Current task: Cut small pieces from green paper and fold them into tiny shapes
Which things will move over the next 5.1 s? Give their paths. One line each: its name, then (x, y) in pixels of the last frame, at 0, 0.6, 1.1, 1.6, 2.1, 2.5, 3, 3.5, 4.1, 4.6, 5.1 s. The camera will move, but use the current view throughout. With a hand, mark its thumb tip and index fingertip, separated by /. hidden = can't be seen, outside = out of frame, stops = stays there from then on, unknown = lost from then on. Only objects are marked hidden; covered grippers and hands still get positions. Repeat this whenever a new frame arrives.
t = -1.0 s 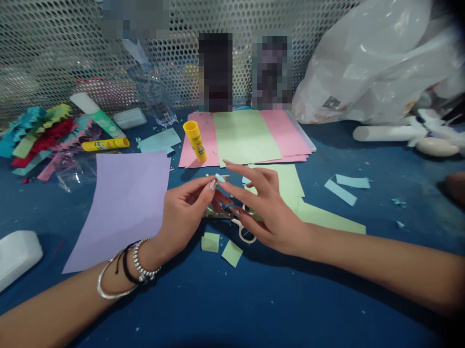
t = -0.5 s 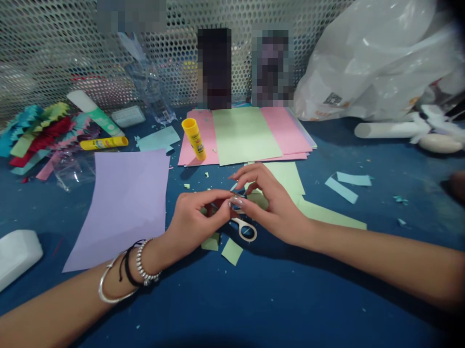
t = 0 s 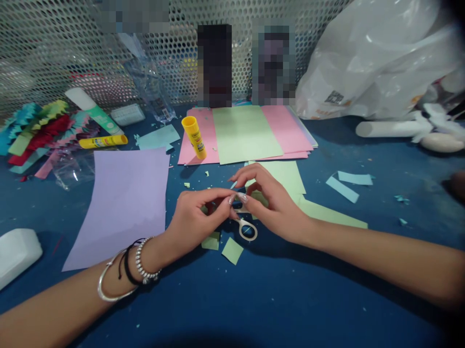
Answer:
left hand: (233, 200)/(241, 198) (234, 190)/(242, 196) (230, 185)/(234, 205) (228, 184)/(233, 204) (230, 186)/(233, 206) (230, 186)/(237, 202) (229, 186)/(234, 204) (231, 187)/(236, 204) (230, 189)/(236, 201) (231, 189)/(236, 201) (234, 191)/(238, 195)

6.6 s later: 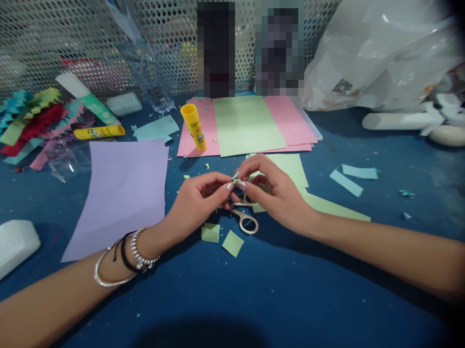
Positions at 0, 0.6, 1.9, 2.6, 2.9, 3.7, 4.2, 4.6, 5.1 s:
tiny folded green paper piece: (236, 182) (235, 182) (237, 181) (236, 181) (227, 177) (230, 183) (226, 174) (231, 177) (235, 177)
left hand: (235, 185)/(237, 190) (236, 186)/(238, 184) (235, 183)/(238, 187) (234, 182)/(239, 191) (230, 179)/(234, 185) (234, 184)/(238, 188) (226, 175)/(231, 182) (231, 179)/(236, 184) (232, 180)/(239, 180)
right hand: (243, 183)/(240, 179) (244, 183)/(234, 178) (246, 182)/(236, 177) (246, 182)/(236, 178) (249, 187)/(230, 177) (248, 187)/(235, 181) (246, 184)/(230, 173) (243, 183)/(234, 175) (250, 175)/(237, 178)

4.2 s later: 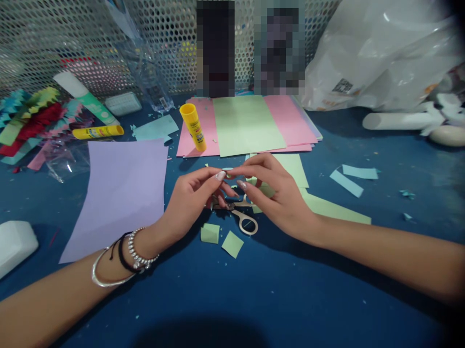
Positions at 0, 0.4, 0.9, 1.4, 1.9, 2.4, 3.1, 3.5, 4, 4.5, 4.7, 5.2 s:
tiny folded green paper piece: (225, 174) (231, 178) (234, 177) (236, 179) (237, 179) (236, 180) (234, 181) (236, 181) (233, 181) (232, 177) (233, 183) (234, 184)
left hand: (226, 175)/(231, 182) (230, 179)/(235, 184) (231, 181)/(239, 180) (234, 182)/(239, 185) (234, 182)/(241, 183) (235, 185)/(241, 182) (235, 186)/(239, 186) (234, 188)/(238, 184) (231, 177)/(230, 188) (230, 176)/(234, 184) (232, 183)/(238, 189) (231, 185)/(236, 191)
right hand: (245, 184)/(229, 173) (243, 184)/(233, 175) (250, 176)/(237, 178) (245, 180)/(238, 182) (245, 178)/(240, 182) (243, 180)/(241, 184) (243, 180)/(239, 183) (243, 179)/(238, 181) (254, 172)/(244, 178) (247, 179)/(239, 175) (243, 182)/(242, 182) (242, 183)/(241, 181)

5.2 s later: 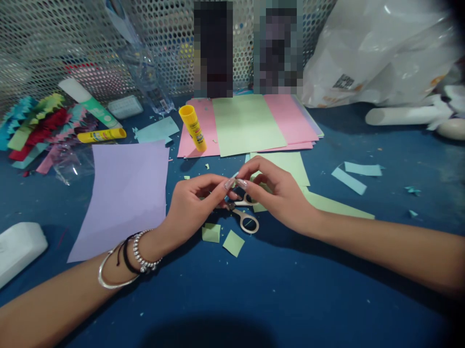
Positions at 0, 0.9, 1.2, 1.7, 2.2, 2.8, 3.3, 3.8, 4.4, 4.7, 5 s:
tiny folded green paper piece: (234, 184) (234, 183) (238, 182) (227, 177) (226, 177) (171, 171) hidden hidden hidden hidden hidden
small folded green paper strip: (211, 233) (211, 233) (211, 233) (211, 233) (211, 233) (211, 233) (211, 233) (211, 233) (215, 186) (211, 188) (208, 185)
left hand: (231, 185)/(236, 190) (231, 184)/(236, 188) (235, 186)/(240, 188) (230, 174)/(232, 184) (229, 174)/(228, 185) (170, 164)/(180, 178) (174, 169)/(172, 169) (188, 177)/(179, 168) (213, 197)/(209, 192) (209, 190)/(198, 175) (204, 186)/(211, 171)
right hand: (242, 182)/(241, 181) (243, 181)/(239, 185) (246, 186)/(243, 187) (250, 175)/(245, 175) (249, 173)/(244, 175) (249, 176)/(244, 177) (245, 190)/(240, 189) (236, 239)/(220, 238) (248, 207)/(220, 196) (249, 210)/(243, 194) (272, 212)/(258, 205)

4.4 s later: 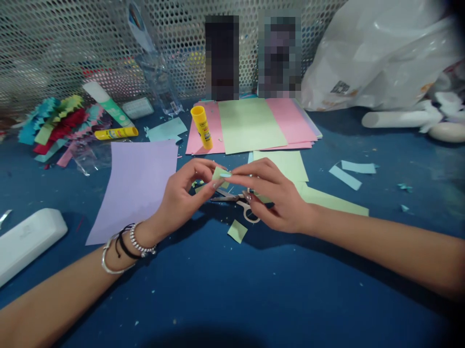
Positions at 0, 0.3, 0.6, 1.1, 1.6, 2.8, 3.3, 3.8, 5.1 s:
small white-handled scissors: (240, 201) (240, 201) (247, 202) (271, 187) (276, 216) (272, 213) (263, 202) (263, 216) (263, 216)
small folded green paper strip: (221, 178) (217, 180) (215, 178) (227, 180) (243, 205) (242, 191) (237, 192) (228, 185) (189, 161)
small green paper square: hidden hidden hidden hidden hidden (240, 213) (209, 252) stops
narrow green paper scrap: (208, 187) (208, 187) (208, 187) (208, 187) (208, 187) (208, 187) hidden hidden (224, 195)
left hand: (220, 185)/(216, 182) (216, 180)/(207, 166) (212, 177)/(218, 163) (226, 188)/(233, 170) (245, 217)/(250, 196) (247, 218)/(247, 185) (232, 191)/(230, 169) (222, 183)/(224, 174) (185, 152)/(184, 147)
right hand: (251, 195)/(227, 183) (251, 199)/(247, 185) (272, 203)/(259, 197) (281, 198)/(282, 198) (291, 240)/(286, 230) (284, 231)/(282, 228) (284, 204)/(253, 206) (240, 297)/(217, 292) (226, 189)/(209, 175)

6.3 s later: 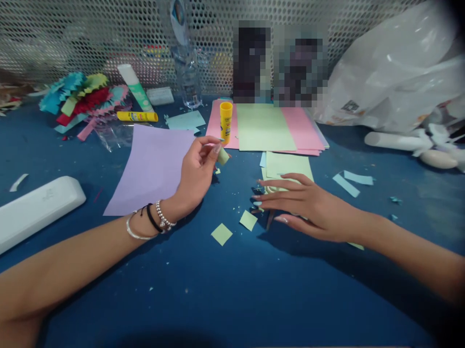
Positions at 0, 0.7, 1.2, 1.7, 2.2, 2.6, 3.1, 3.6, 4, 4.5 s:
small folded green paper strip: (223, 156) (251, 171) (248, 172) (251, 174) stops
left hand: (222, 146)/(222, 144) (240, 164)/(244, 166) (244, 176)/(251, 183) (249, 181)/(256, 185) (248, 181)/(253, 181) (251, 186)/(254, 183) (248, 184)/(251, 183) (248, 186)/(250, 186) (253, 185)/(253, 188) (253, 182)/(251, 190)
right hand: (280, 218)/(258, 209) (261, 174)/(262, 175) (256, 177)/(256, 176) (255, 172)/(255, 168) (253, 174)/(254, 174) (256, 172)/(256, 177) (257, 173)/(256, 177) (255, 175)/(255, 182) (256, 171)/(258, 180) (255, 180)/(262, 190)

